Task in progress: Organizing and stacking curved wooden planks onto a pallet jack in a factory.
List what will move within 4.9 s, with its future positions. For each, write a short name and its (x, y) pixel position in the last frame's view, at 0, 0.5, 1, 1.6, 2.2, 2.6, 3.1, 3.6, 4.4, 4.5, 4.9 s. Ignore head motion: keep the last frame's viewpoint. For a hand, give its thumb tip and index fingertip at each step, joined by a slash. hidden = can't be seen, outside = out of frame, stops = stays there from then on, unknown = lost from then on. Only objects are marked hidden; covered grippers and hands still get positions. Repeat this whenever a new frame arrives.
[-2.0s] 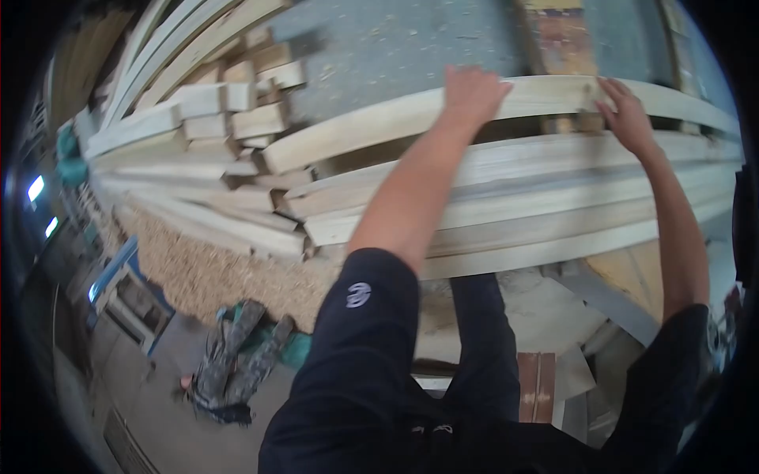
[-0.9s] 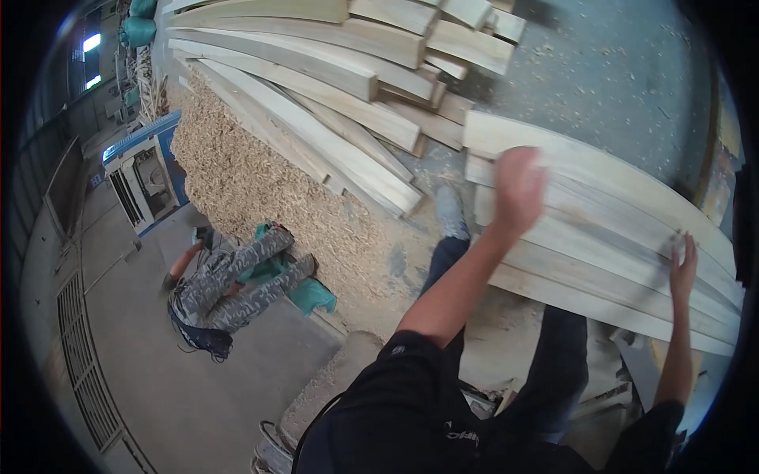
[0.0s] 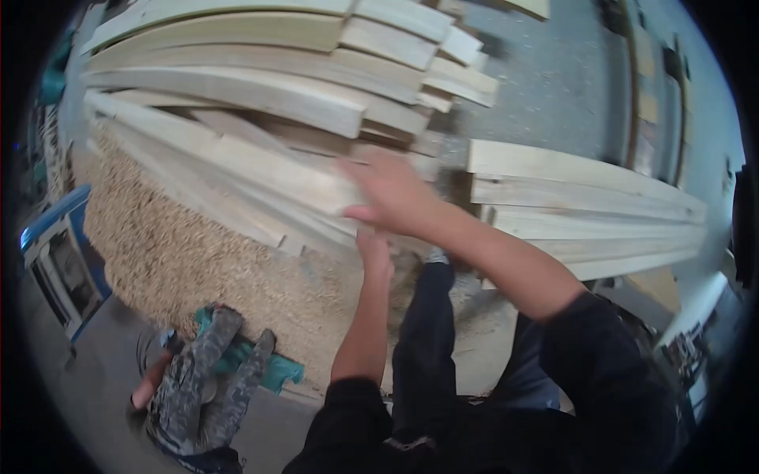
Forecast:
curved pale plank with dark knot: (249, 160) (526, 240) (654, 290) (669, 230) (661, 214) (626, 211) (622, 211) (626, 193) (581, 199) stops
curved whitish wooden plank: (243, 187) (243, 187) (243, 187) (243, 187) (243, 187) (243, 187) (243, 187) (243, 187) (243, 187) (243, 187) (270, 186)
left hand: (386, 215)/(383, 213) (569, 331)/(570, 323) (475, 223)/(468, 183) (596, 218)/(586, 206) (631, 215)/(621, 199) (557, 203)/(548, 200) (562, 227)/(571, 197) (591, 180)/(588, 170) (496, 276)/(483, 267) (468, 281)/(451, 278) (363, 213)/(335, 237)
right hand: (351, 216)/(347, 163) (478, 253)/(481, 200) (661, 318)/(674, 294) (678, 237)/(682, 222) (644, 194)/(635, 209) (647, 201)/(642, 207) (635, 230)/(641, 210) (646, 201)/(646, 191) (633, 209)/(637, 196) (635, 209)/(639, 196) (548, 268)/(543, 252)

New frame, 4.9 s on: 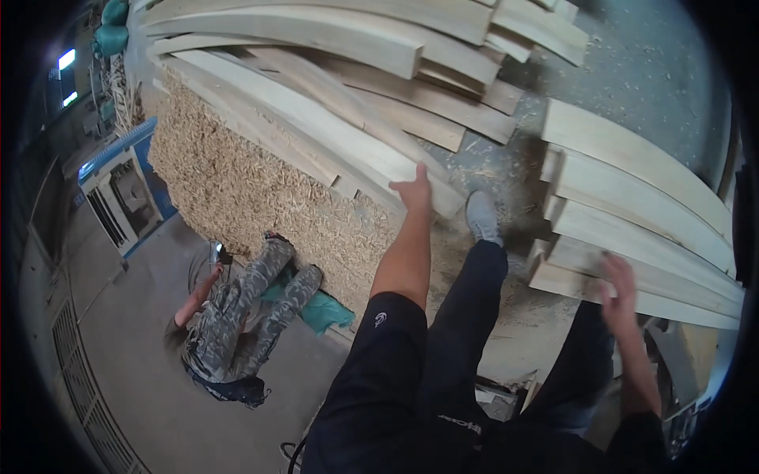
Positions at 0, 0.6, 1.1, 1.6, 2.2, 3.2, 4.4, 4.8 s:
curved whitish wooden plank: (318, 124) (230, 138) (168, 218) (608, 366) (712, 331) (724, 220) (694, 157) (690, 162)
left hand: (423, 165)/(391, 185) (398, 191)/(391, 188) (508, 308)/(486, 294) (461, 281)/(484, 276) (424, 154)/(452, 146) (692, 213)/(666, 173) (592, 87)/(570, 73) (631, 125)/(618, 103)
right hand: (606, 285)/(606, 263) (432, 247)/(440, 215) (350, 243)/(378, 174) (658, 406)/(686, 375) unknown

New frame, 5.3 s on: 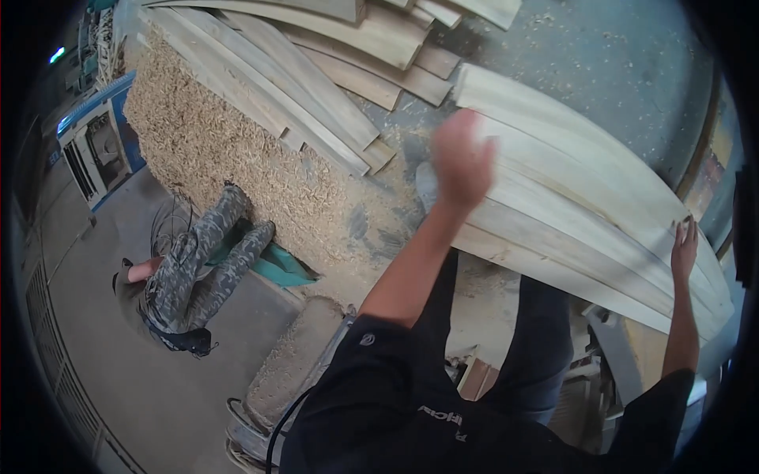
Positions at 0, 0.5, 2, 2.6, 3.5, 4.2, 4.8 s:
curved pale wooden plank: (279, 97) (266, 103) (533, 421) (604, 340) (583, 346) (568, 324) (583, 315)
left hand: (485, 142)/(471, 118) (357, 150)/(343, 152) (354, 233)/(365, 207) (511, 277)/(514, 258) (399, 317)/(409, 295) (500, 302)/(496, 280) (563, 312)/(554, 295)
right hand: (679, 224)/(687, 215) (389, 229)/(384, 198) (568, 450)/(579, 448) (626, 352)/(644, 336) (579, 354)/(595, 346) (627, 338)/(636, 331) (624, 336)/(635, 322)

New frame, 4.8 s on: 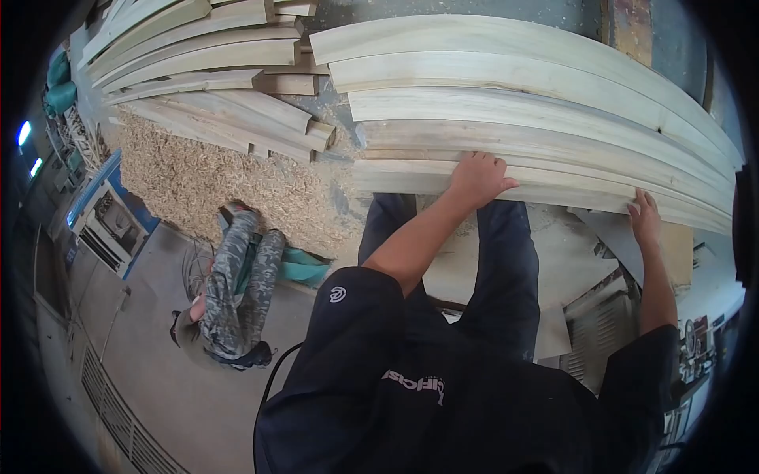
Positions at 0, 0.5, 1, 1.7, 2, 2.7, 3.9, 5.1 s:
curved pale wooden plank: (557, 190) (544, 174) stops
curved tan wooden plank: (219, 122) (219, 122) (238, 128) (189, 156) (168, 153) (430, 251) (611, 167) (532, 148)
left hand: (513, 183)/(496, 170) (350, 172)/(344, 162) (297, 147)/(295, 157) (253, 187)/(264, 176) (314, 216)/(330, 189) (265, 125)/(265, 123) (544, 176)/(532, 149) (450, 171)/(448, 149)
right hand: (633, 209)/(639, 188) (573, 193)/(584, 160) (453, 179)/(437, 153) (237, 192)/(233, 164) (197, 180)/(207, 137) (543, 352)/(539, 333) (540, 207)/(557, 167) (633, 168)/(643, 148)

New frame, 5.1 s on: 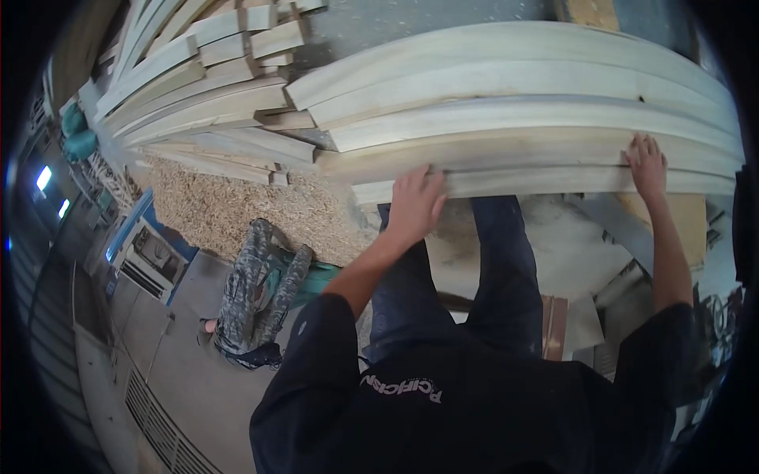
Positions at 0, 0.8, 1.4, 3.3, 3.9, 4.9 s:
curved tan wooden plank: (522, 150) (512, 140) (546, 132) stops
curved grayish wooden plank: (213, 164) (213, 164) (213, 164) (364, 214) (456, 147) (481, 153)
left hand: (435, 191)/(429, 171) (355, 155)/(348, 153) (355, 162)/(354, 153) (239, 175)/(245, 164) (240, 232)/(263, 199) (369, 208)/(382, 202)
right hand: (627, 153)/(635, 130) (594, 151)/(597, 128) (535, 157)/(523, 129) (450, 361)/(439, 331) (641, 153)/(641, 131) (484, 146)/(515, 133)

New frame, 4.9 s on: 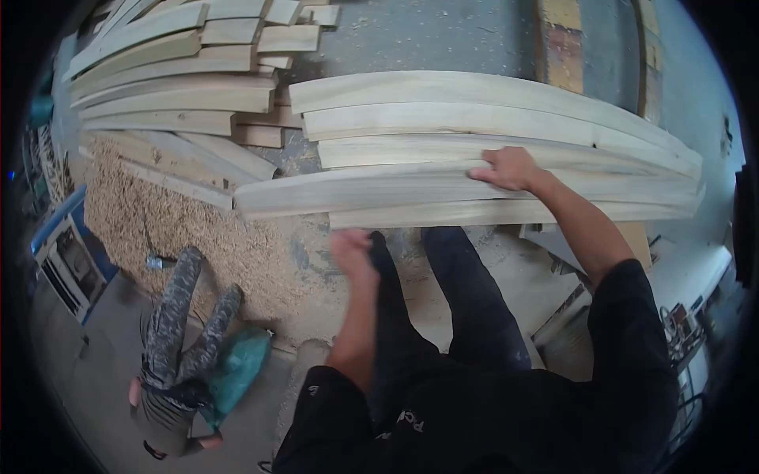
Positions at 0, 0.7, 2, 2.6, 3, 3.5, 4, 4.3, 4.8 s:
curved grayish wooden plank: (457, 186) (476, 150) (515, 141) stops
curved beige wooden plank: (172, 184) (172, 184) (171, 196) (131, 289) (166, 363) (244, 315) (325, 296) (356, 259) (508, 227)
left hand: (343, 231)/(354, 227) (323, 163)/(309, 157) (228, 198)/(217, 212) (268, 310)/(273, 292) (469, 374)/(490, 352) (235, 226)/(254, 219) (222, 220)/(244, 205) (242, 235)/(269, 217) (241, 233)/(269, 210)
right hand: (471, 174)/(492, 169) (536, 151)/(538, 140) (300, 263)/(308, 249) (178, 277)/(179, 240) (267, 307)/(277, 270) (483, 386)/(522, 366) (404, 330)/(449, 311) (337, 257)/(384, 238) (463, 253)/(488, 225)

